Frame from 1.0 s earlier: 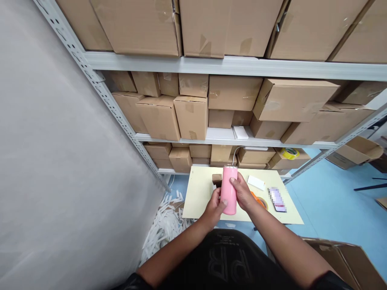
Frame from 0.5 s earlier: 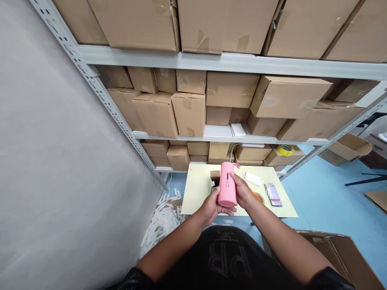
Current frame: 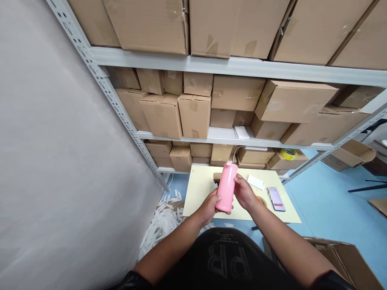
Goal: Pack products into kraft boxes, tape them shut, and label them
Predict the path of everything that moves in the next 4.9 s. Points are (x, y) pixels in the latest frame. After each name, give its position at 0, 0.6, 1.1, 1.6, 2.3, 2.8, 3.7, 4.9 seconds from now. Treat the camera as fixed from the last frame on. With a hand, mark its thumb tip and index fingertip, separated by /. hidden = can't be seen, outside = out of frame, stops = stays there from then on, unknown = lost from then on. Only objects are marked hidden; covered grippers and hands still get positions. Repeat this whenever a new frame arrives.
pink tumbler bottle: (226, 188) (220, 187) (228, 185) (242, 174) (225, 177) (221, 186) hidden hidden
green and white product box: (216, 179) (216, 179) (216, 179) (222, 181) (218, 189) (220, 189) (222, 186) (221, 186)
left hand: (223, 197)/(228, 189) (220, 195)/(224, 188) (229, 194)/(230, 184) (226, 180)/(223, 174) (214, 185)/(213, 187) (215, 187)/(215, 188) (221, 193)/(219, 185) (217, 186)/(219, 186)
right hand: (234, 177)/(229, 178) (227, 178)/(223, 171) (233, 173)/(234, 164) (245, 165)/(244, 163) (227, 177)/(225, 166) (222, 190)/(221, 182) (229, 195)/(226, 187) (225, 189)/(225, 187)

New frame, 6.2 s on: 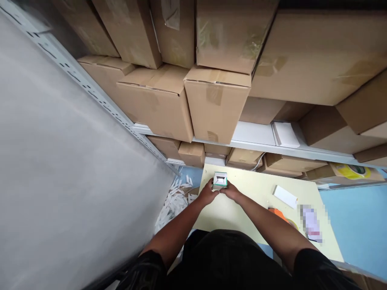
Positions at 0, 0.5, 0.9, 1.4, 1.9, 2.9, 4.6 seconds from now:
green and white product box: (220, 181) (215, 172) stops
left hand: (220, 192)/(217, 178) (211, 183)/(210, 172) (209, 197)/(210, 195) (228, 226)/(227, 222) (232, 288)/(229, 277) unknown
right hand: (221, 191)/(220, 181) (217, 182)/(218, 174) (230, 197)/(230, 191) (252, 218)/(249, 213) (244, 248)/(240, 240) unknown

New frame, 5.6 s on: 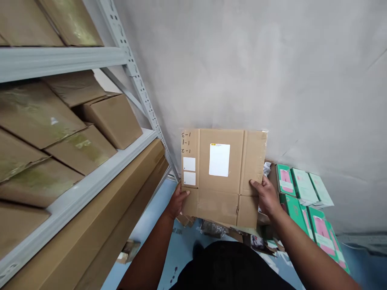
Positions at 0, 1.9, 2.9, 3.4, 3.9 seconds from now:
left hand: (189, 191)/(190, 181) outside outside outside outside

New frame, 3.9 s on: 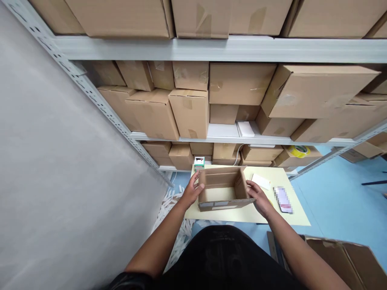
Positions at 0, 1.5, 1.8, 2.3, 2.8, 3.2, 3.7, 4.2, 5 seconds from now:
kraft box with white labels: (224, 189) (225, 193) (226, 194) (229, 193) (230, 193) (231, 194) (231, 193) (230, 199) (228, 196)
orange and blue tape dispenser: (266, 206) (266, 206) (266, 206) (266, 206) (260, 201) (260, 201) (270, 192) (232, 186) (225, 186)
left hand: (205, 186)/(199, 172) (205, 182)/(204, 178) (209, 188)/(207, 179) (217, 190)/(218, 182) (217, 191)/(218, 183) (216, 192)/(218, 183) (217, 191)/(218, 183) (218, 195)/(220, 193) (208, 181)/(210, 185)
right hand: (247, 189)/(246, 182) (248, 193)/(247, 186) (247, 194)/(245, 188) (247, 192)/(244, 187) (259, 208)/(261, 207) (257, 206)/(259, 207) (273, 196)/(272, 198) (233, 184)/(238, 190) (223, 183)/(232, 188)

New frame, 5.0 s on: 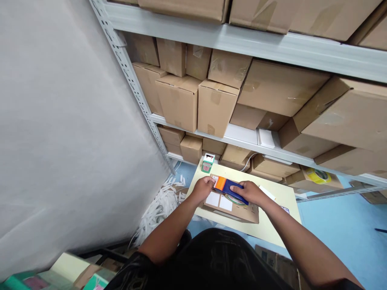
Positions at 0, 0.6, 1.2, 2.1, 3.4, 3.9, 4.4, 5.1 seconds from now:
kraft box with white labels: (231, 201) (233, 202) (234, 201) (251, 205) (251, 202) (251, 202) (252, 201) (244, 195)
orange and blue tape dispenser: (231, 190) (238, 193) (239, 191) (260, 198) (314, 227) (286, 222) (280, 222) (271, 222)
left hand: (214, 180)/(214, 184) (206, 189)/(205, 185) (221, 213)/(220, 183) (232, 210)/(243, 187) (230, 210)/(240, 189) (230, 211)/(239, 189) (234, 206)/(240, 189) (228, 196)/(223, 178)
right hand: (230, 187)/(237, 195) (234, 189)/(243, 196) (233, 189)/(242, 194) (257, 196)/(264, 202) (305, 220)/(317, 233) (277, 212)/(286, 219) unknown

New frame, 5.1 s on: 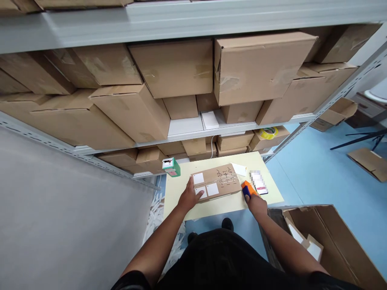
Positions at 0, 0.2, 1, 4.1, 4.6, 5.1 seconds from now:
orange and blue tape dispenser: (249, 192) (246, 189) hidden (246, 216) stops
left hand: (202, 191)/(192, 176) (202, 191)/(191, 176) (205, 190)/(201, 184) (182, 194)/(173, 190) (190, 188)/(191, 187) (193, 199)/(191, 186)

